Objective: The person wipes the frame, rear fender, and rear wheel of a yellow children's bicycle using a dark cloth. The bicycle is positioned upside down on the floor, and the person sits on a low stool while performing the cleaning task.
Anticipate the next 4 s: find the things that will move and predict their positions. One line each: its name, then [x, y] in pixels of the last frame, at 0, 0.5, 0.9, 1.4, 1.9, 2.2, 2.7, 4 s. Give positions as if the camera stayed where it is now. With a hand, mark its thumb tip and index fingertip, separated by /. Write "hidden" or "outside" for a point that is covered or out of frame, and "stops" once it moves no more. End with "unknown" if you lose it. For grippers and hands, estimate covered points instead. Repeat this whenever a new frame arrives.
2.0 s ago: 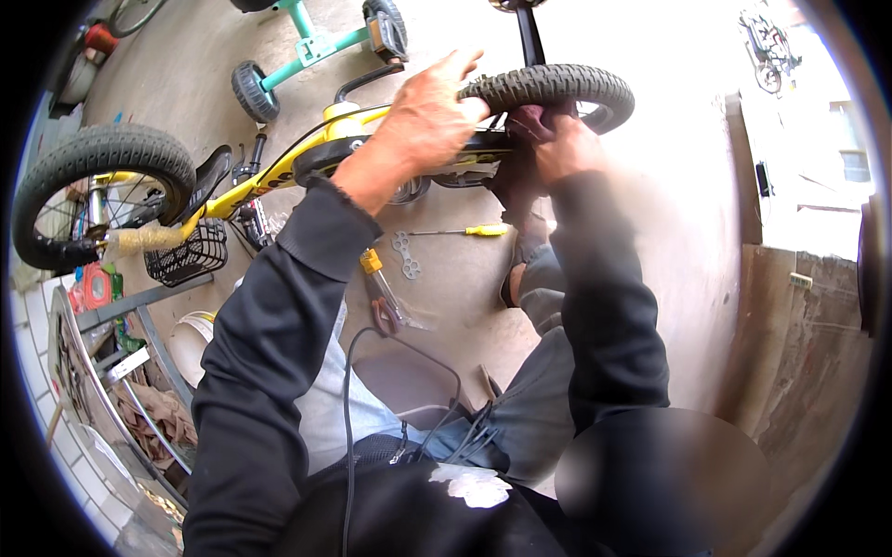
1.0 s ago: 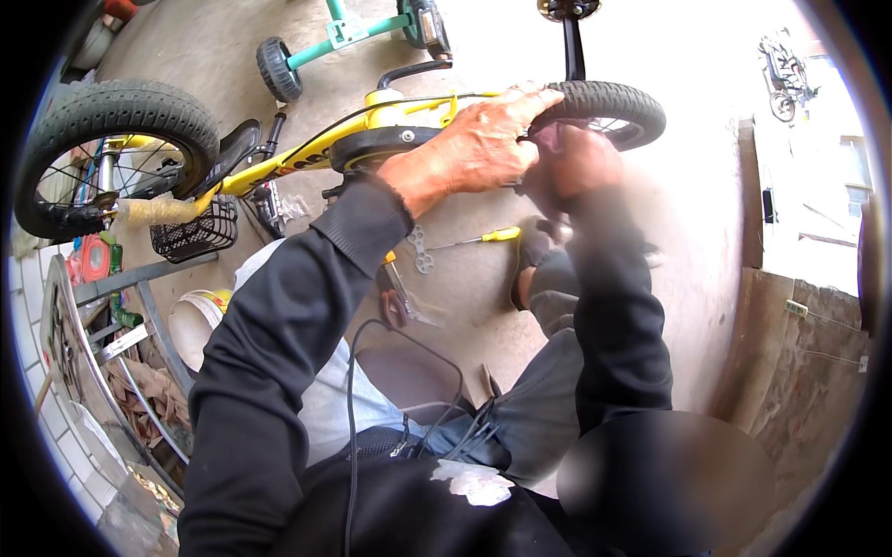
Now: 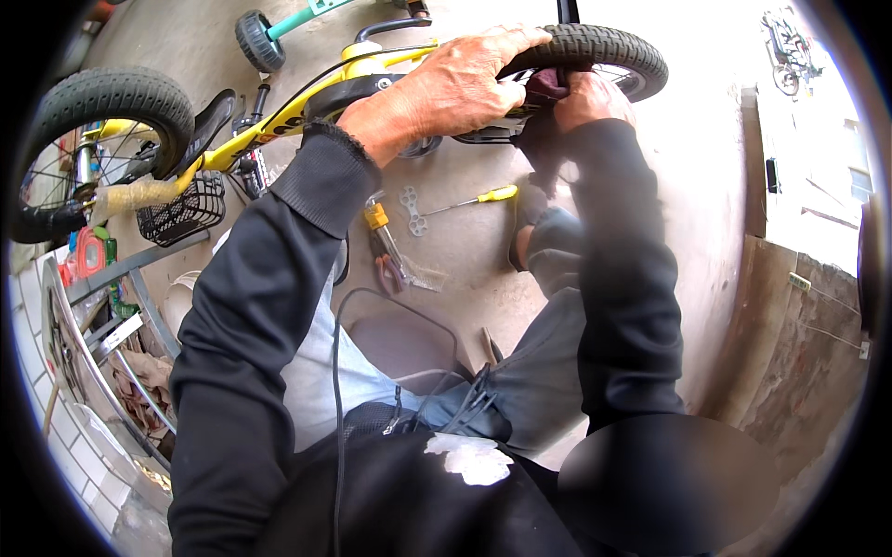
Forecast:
dark maroon cloth: [544, 109] [544, 108] [548, 110] [550, 112] [558, 124] [562, 117] [541, 60] [394, 35]
yellow children's bicycle: [351, 84] [350, 85] [352, 81] [352, 86] [352, 86] [353, 88] [344, 86] [401, 83]
left hand: [514, 84]/[543, 36] [515, 74]/[539, 33] [507, 72]/[528, 35] [522, 74]/[526, 32] [534, 100]/[530, 52] [530, 110]/[532, 62] [522, 107]/outside [424, 22]/[422, 15]
right hand: [563, 90]/[563, 83] [546, 88]/[555, 77] [571, 100]/[562, 80] [557, 95]/[563, 80] [585, 97]/[587, 88] [581, 97]/[575, 89] [562, 43]/[555, 23] [368, 147]/[376, 144]

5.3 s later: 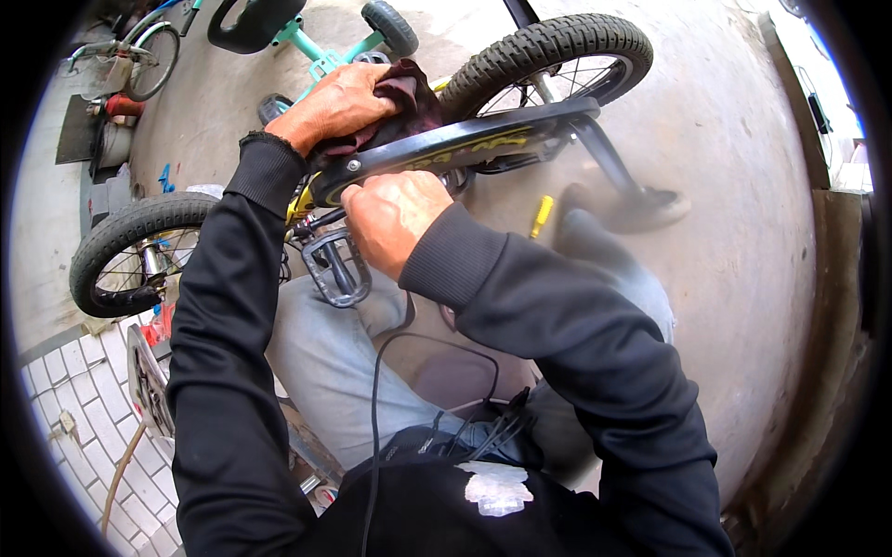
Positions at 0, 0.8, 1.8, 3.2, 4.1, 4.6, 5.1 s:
dark maroon cloth: [394, 106] [395, 75] [454, 58] [303, 61] [292, 63] [374, 36] [343, 111]
left hand: [393, 106]/[396, 90] [340, 46]/[371, 67] [298, 44]/[311, 51] [277, 74]/[297, 60] [284, 69]/[301, 59] [308, 54]/[330, 52] [303, 58]/[324, 55]
right hand: [360, 219]/[369, 217] [411, 98]/[418, 49] [483, 48]/[498, 24] [319, 52]/[326, 36] [318, 58]/[324, 35] [394, 14]/outside [353, 112]/[347, 101]

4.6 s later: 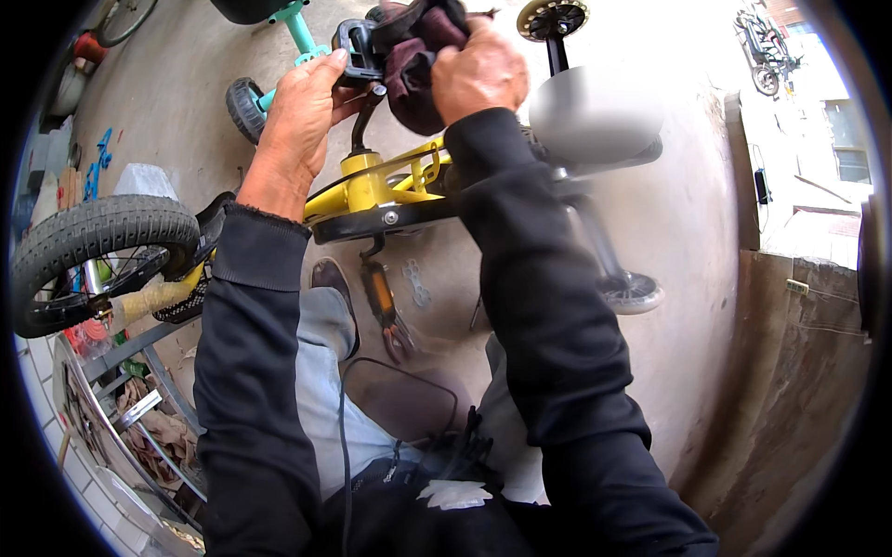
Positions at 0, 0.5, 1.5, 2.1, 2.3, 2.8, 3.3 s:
dark maroon cloth: [418, 58] [367, 136] [365, 130] [331, 385] [380, 348] [388, 342] [360, 284]
left hand: [341, 53]/[363, 58] [330, 54]/[351, 58] [313, 62]/[329, 61] [427, 106]/[430, 89] [445, 144]/[440, 131] [442, 145]/[442, 134] [449, 96]/[452, 109]
right hand: [452, 45]/[461, 27] [380, 141]/[372, 124] [377, 146]/[385, 134] [369, 404]/[351, 385] [371, 401]/[362, 385] [372, 389]/[366, 373] [403, 286]/[376, 249]

